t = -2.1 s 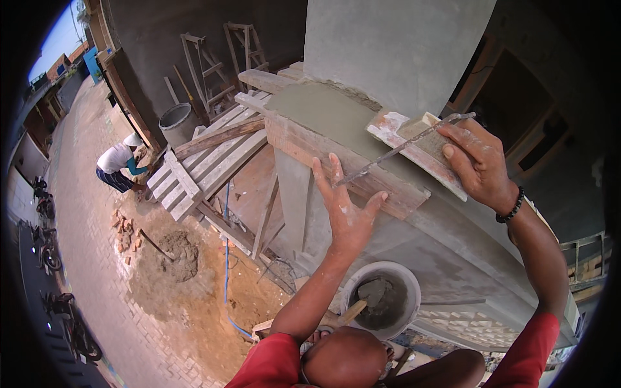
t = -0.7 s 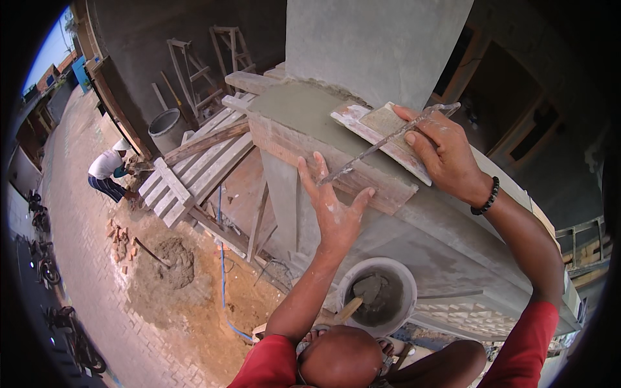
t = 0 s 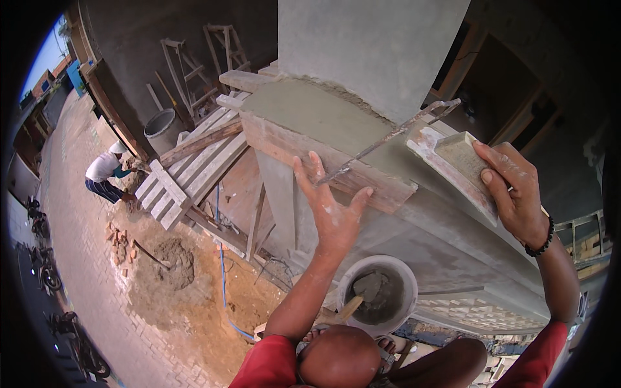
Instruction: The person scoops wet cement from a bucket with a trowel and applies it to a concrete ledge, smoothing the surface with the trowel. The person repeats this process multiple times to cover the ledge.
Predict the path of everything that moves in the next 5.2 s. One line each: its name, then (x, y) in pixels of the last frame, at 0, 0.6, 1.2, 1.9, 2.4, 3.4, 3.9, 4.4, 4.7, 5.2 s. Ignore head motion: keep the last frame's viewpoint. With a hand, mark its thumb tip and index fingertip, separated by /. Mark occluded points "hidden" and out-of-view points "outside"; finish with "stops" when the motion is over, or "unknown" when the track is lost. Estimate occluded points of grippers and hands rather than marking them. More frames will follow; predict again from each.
rectangular plastering float trowel: (454, 171) (373, 139) (424, 162) (399, 163) (439, 161) (442, 152) (463, 195) (434, 163) (466, 200) (455, 191)
right hand: (489, 174)/(477, 145) (399, 135)/(380, 112) (455, 168)/(442, 142) (430, 162)/(408, 143) (472, 156)/(456, 134) (471, 149)/(456, 129) (491, 193)/(475, 176) (461, 155)/(444, 137) (496, 197)/(479, 179) (484, 189)/(468, 171)

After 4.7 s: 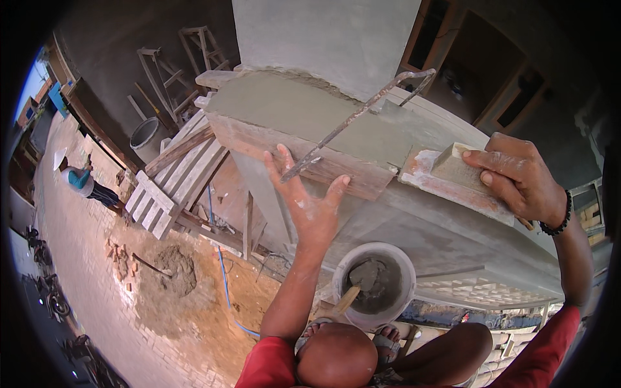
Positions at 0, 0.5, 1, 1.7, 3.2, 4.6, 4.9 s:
rectangular plastering float trowel: (456, 180) (443, 171) (376, 120) (437, 144) (490, 166) (271, 86) (279, 103)
right hand: (489, 175)/(469, 156) (475, 167)/(455, 148) (406, 110)/(384, 91) (470, 134)/(451, 116) (532, 143)/(498, 133) (280, 76)/(263, 60) (292, 88)/(272, 74)

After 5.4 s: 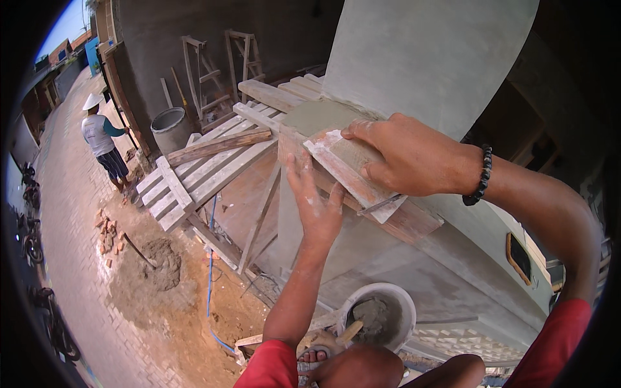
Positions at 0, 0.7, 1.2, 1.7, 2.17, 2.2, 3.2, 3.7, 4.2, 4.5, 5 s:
rectangular plastering float trowel: (353, 171) (357, 75) (294, 153) (276, 127) (278, 131) (278, 130) (246, 128) (256, 152) (245, 116) (266, 121) (228, 152)
left hand: (343, 184)/(306, 151) (302, 158)/(272, 130) (258, 155)/(281, 101) (288, 105)/(292, 93) (294, 121)/(302, 105) (295, 121)/(302, 104) (255, 120)/(267, 107) (272, 143)/(279, 127) (261, 106)/(271, 99) (288, 113)/(290, 106) (247, 141)/(257, 128)
right hand: (380, 163)/(355, 136) (391, 57)/(351, 49) (385, 153)/(359, 137) (556, 287)/(551, 248) (544, 301)/(543, 273) (543, 301)/(542, 273) (530, 311)/(530, 288) (524, 313)/(523, 292) (519, 310)/(520, 290) stops

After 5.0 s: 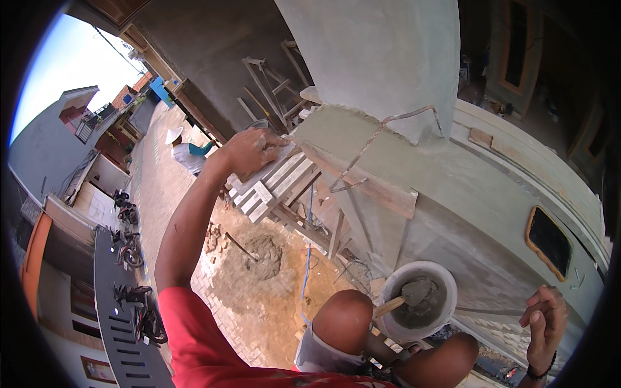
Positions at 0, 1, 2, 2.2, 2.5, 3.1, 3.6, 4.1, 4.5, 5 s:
rectangular plastering float trowel: (265, 163) (298, 143) (304, 145) (321, 157) (286, 193) (275, 194) (275, 142) (269, 140) (253, 185) (266, 146)
left hand: (274, 154)/(284, 142) (308, 135)/(316, 122) (314, 133)/(322, 120) (332, 146)/(338, 135) (293, 181)/(306, 164) (285, 180)/(297, 165) (270, 131)/(287, 115) (263, 124)/(278, 117) (244, 167)/(257, 161) (254, 139)/(265, 126)
right hand: (538, 313)/(544, 286) (521, 313)/(527, 289) (517, 315)/(522, 290) (517, 316)/(523, 293) (521, 315)/(525, 293) (516, 316)/(521, 294) (506, 316)/(510, 297) (489, 326)/(490, 311) (478, 326)/(477, 311) (464, 320)/(463, 308)

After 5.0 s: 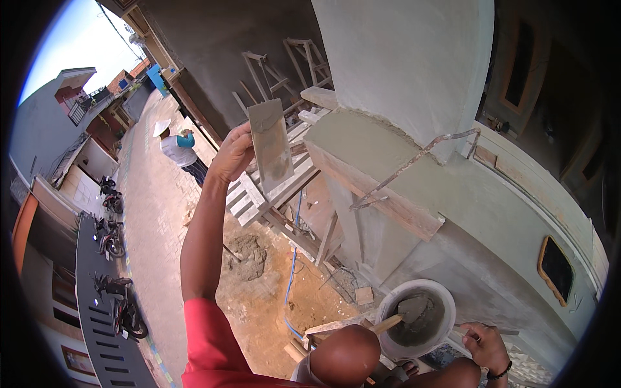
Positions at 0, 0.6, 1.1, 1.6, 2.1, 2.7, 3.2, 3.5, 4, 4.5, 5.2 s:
rectangular plastering float trowel: (271, 145) (318, 114) (330, 115) (331, 118) (327, 124) (283, 120) (303, 122) (303, 128) (317, 147) (285, 133) (269, 158)
left hand: (258, 136)/(271, 122) (310, 115)/(323, 104) (321, 119)/(337, 108) (320, 124)/(337, 112) (313, 128)/(333, 115) (292, 107)/(302, 104) (324, 106)/(323, 108) (322, 114)/(319, 110) (328, 140)/(330, 128) (298, 116)/(299, 109) (275, 150)/(279, 137)
right hand: (465, 341)/(465, 329) (476, 346)/(476, 335) (475, 348)/(473, 340) (477, 345)/(474, 335) (475, 345)/(474, 333) (467, 338)/(467, 331) (465, 344)/(465, 334) stops

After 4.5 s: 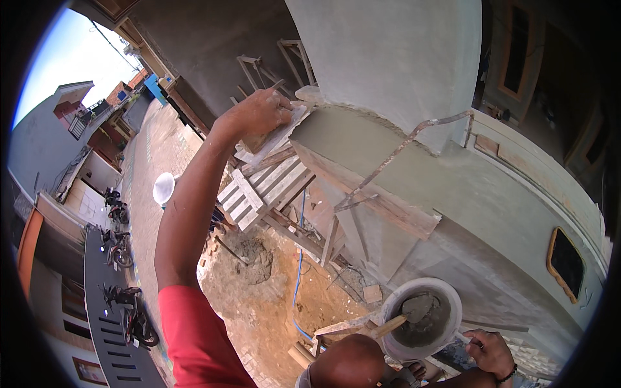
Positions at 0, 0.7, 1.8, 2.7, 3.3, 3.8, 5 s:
rectangular plastering float trowel: (274, 134) (257, 161) (271, 169) (287, 163) (292, 198) (320, 173) (285, 135)
left hand: (285, 116)/(287, 109) (261, 152)/(266, 138) (285, 153)/(293, 138) (296, 143)/(303, 128) (306, 182)/(318, 165) (336, 160)/(345, 147) (300, 118)/(307, 109)

